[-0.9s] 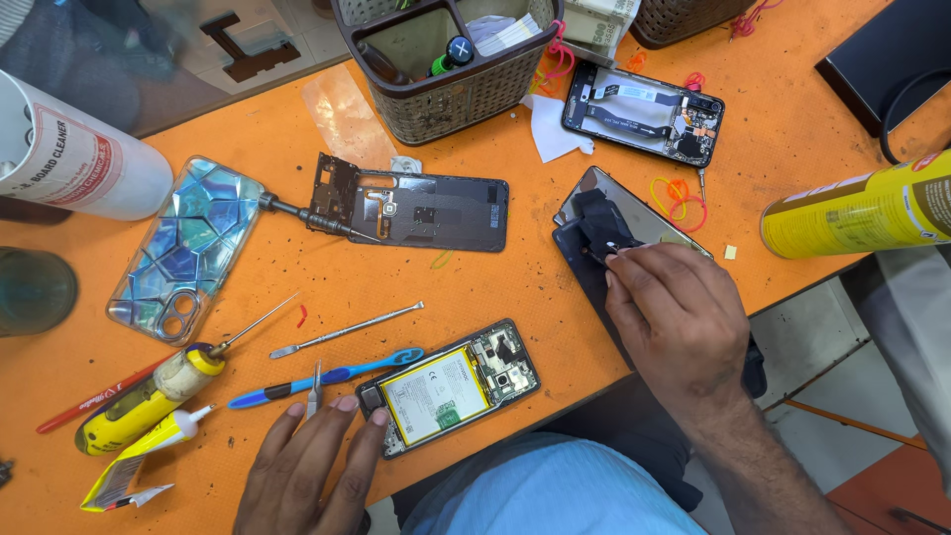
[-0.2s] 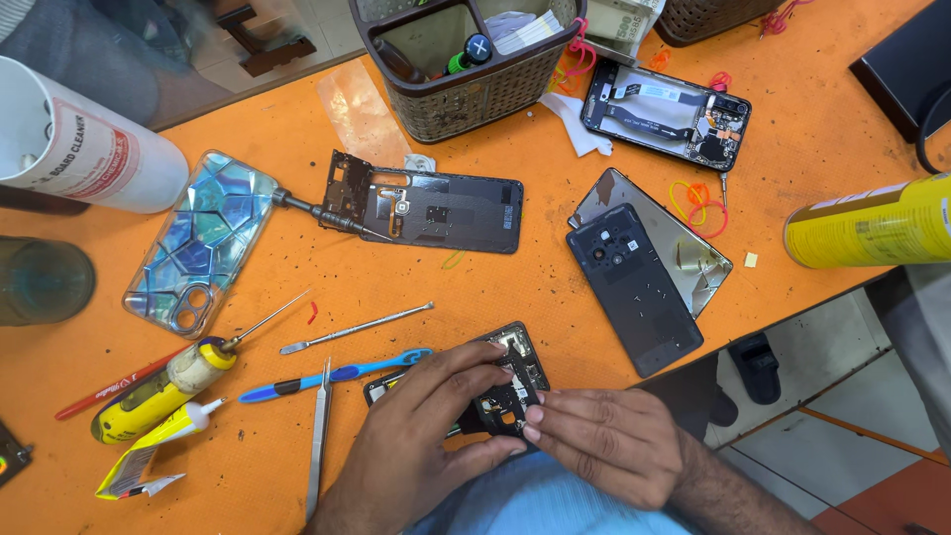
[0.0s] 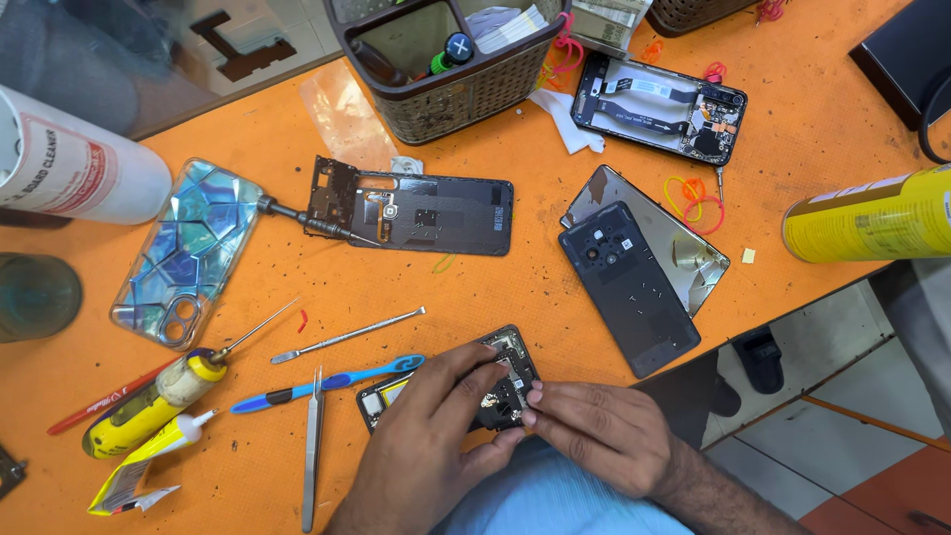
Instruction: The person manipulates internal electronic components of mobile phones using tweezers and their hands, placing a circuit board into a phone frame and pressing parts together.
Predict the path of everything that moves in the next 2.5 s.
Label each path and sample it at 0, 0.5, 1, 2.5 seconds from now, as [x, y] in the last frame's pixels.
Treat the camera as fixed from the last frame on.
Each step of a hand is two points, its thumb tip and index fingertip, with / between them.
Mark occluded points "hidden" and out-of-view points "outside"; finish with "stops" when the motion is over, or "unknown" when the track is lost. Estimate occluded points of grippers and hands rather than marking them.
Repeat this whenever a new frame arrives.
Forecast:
black phone circuit board cover: [499, 401] [516, 379] [515, 374] [496, 380]
left hand: [516, 441]/[500, 367] [523, 410]/[506, 350] [508, 403]/[505, 353] [489, 425]/[470, 357]
right hand: [544, 433]/[536, 411] [559, 408]/[547, 381] [550, 409]/[545, 382] [628, 501]/[618, 427]

